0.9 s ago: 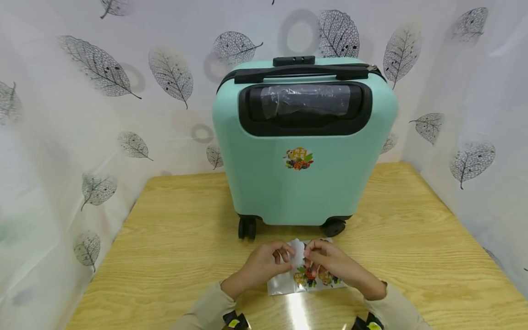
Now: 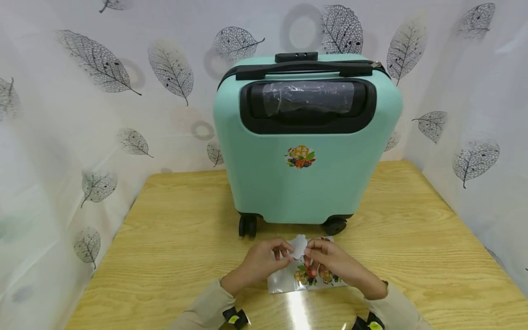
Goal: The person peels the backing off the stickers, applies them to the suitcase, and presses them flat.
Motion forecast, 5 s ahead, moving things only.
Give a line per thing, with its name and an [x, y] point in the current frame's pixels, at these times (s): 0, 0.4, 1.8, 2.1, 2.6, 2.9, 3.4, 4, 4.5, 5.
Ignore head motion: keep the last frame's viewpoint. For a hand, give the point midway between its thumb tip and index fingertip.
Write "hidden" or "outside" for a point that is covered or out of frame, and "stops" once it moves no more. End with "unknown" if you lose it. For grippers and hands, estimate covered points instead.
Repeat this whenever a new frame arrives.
colorful fruit sticker: [299, 247] [298, 248] [298, 247] [299, 244] [297, 227] [288, 217] [277, 196] [268, 183] [263, 179] [262, 177]
left hand: [292, 258] [289, 254] [287, 249] [287, 244] [283, 229] [273, 217] [261, 200] [251, 189] [247, 185] [246, 184]
right hand: [304, 256] [303, 253] [309, 250] [310, 247] [308, 231] [302, 220] [291, 201] [283, 191] [278, 188] [277, 187]

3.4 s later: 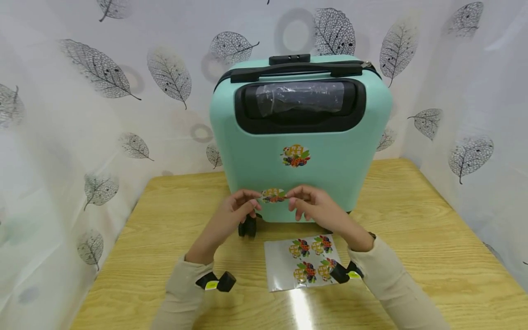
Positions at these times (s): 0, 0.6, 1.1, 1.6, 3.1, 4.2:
colorful fruit sticker: [274, 195] [264, 182] [260, 178] [259, 176] stops
left hand: [258, 199] [248, 188] [244, 185] [244, 183] [244, 184] [253, 180]
right hand: [288, 199] [279, 189] [275, 187] [273, 186] [272, 187] [263, 179]

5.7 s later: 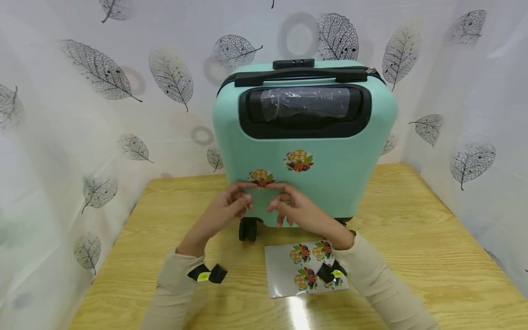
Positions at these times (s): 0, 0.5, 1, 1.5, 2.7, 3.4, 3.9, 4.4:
left hand: [253, 192] [251, 182] [252, 183] [255, 194] [260, 217] [270, 248] [276, 261] [279, 264]
right hand: [270, 194] [267, 182] [269, 184] [268, 194] [286, 215] [307, 248] [306, 267] [305, 269]

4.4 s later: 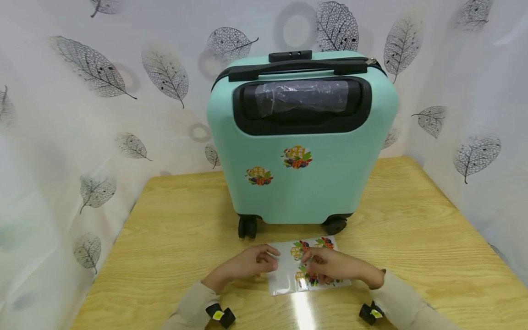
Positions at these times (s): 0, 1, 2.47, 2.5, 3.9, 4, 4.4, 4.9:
left hand: [278, 261] [286, 268] [292, 268] stops
right hand: [304, 267] [305, 274] [293, 279] [293, 278] [298, 277] [299, 277] [306, 276] [316, 275]

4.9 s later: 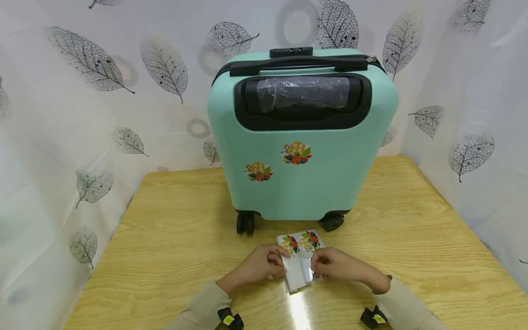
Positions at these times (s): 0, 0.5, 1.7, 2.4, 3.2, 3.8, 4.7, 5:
colorful fruit sticker: [308, 269] [313, 267] [325, 268] [329, 267] [326, 259] [318, 248] [309, 244] [309, 242]
left hand: [288, 267] [288, 266] [288, 267] [291, 275] [292, 265] [299, 257] [305, 255] [306, 254]
right hand: [313, 270] [321, 268] [334, 267] [340, 267] [335, 254] [324, 243] [316, 239] [316, 238]

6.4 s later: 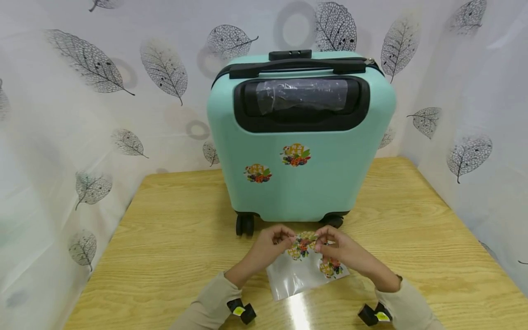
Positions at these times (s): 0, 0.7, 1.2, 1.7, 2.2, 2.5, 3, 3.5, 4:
colorful fruit sticker: [306, 240] [308, 237] [313, 225] [315, 207] [320, 191] [320, 185] [320, 179] stops
left hand: [295, 240] [294, 239] [298, 231] [301, 217] [304, 204] [304, 198] [304, 193] stops
right hand: [315, 243] [318, 243] [324, 230] [329, 215] [336, 201] [336, 196] [336, 191] stops

